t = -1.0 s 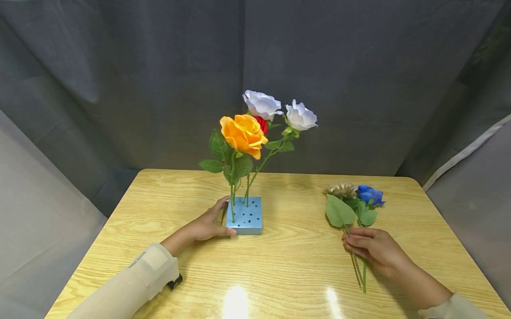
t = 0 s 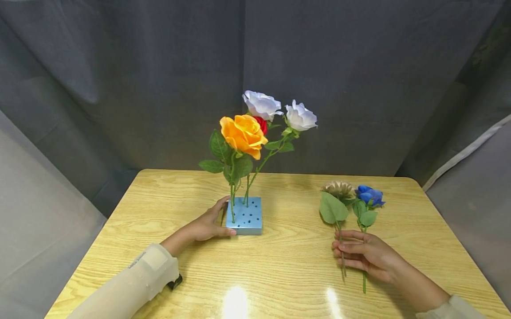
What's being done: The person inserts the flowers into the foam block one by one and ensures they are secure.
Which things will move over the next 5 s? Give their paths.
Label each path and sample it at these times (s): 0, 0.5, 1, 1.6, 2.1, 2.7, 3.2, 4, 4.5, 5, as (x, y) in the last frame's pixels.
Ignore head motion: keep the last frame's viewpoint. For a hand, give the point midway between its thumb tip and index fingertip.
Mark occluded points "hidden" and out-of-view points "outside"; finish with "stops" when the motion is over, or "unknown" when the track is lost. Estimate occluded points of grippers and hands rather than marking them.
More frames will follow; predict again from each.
beige artificial sunflower: (337, 214) (335, 211) (329, 205) (324, 198) (323, 189) (310, 182) (298, 176) (277, 174) (267, 167) (262, 165)
right hand: (341, 236) (340, 236) (335, 236) (325, 235) (317, 231) (303, 226) (291, 220) (274, 217) (263, 210) (255, 205)

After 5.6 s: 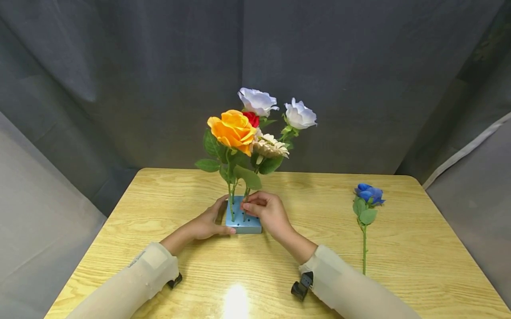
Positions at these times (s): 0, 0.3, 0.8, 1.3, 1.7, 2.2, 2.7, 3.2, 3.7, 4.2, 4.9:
beige artificial sunflower: (256, 164) (256, 164) (254, 167) (254, 166) (254, 166) (254, 168) (254, 170) (250, 175) stops
right hand: (251, 202) (251, 203) (250, 205) (250, 206) (250, 206) (249, 208) (249, 211) stops

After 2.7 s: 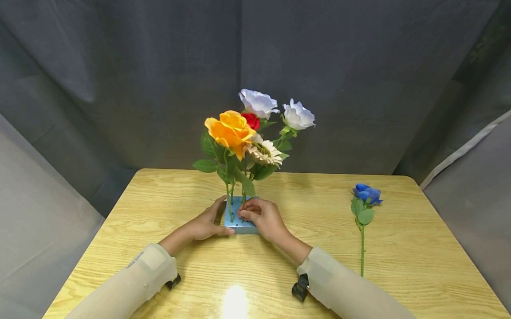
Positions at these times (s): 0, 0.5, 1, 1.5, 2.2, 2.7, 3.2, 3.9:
right hand: (248, 211) (246, 214) (246, 211) (247, 214) (247, 215) (247, 214) (251, 212) (268, 213)

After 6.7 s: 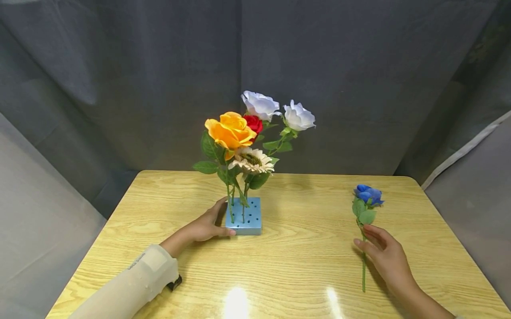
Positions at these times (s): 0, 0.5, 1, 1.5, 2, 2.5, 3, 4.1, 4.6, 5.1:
blue artificial rose: (364, 220) (364, 220) (364, 220) (365, 221) (351, 220) (355, 219) (351, 219) (334, 206) (326, 197) (315, 190)
right hand: (364, 229) (366, 233) (365, 238) (368, 240) (368, 238) (367, 236) (356, 239) (339, 232) (328, 232) (316, 228)

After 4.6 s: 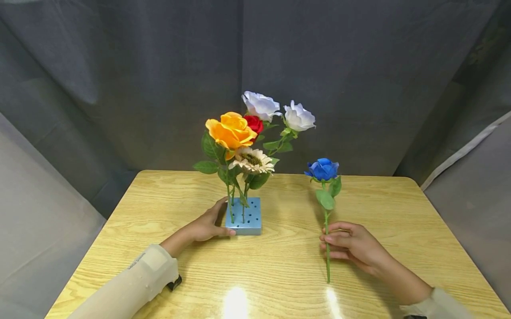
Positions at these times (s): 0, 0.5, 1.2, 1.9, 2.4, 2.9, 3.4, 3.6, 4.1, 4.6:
blue artificial rose: (326, 198) (315, 191) (298, 182) (283, 168) (278, 162) (277, 159) (276, 160) (275, 161) (273, 163) (268, 167)
right hand: (328, 232) (316, 228) (297, 218) (279, 203) (275, 196) (273, 192) (271, 193) (271, 194) (267, 204) (263, 207)

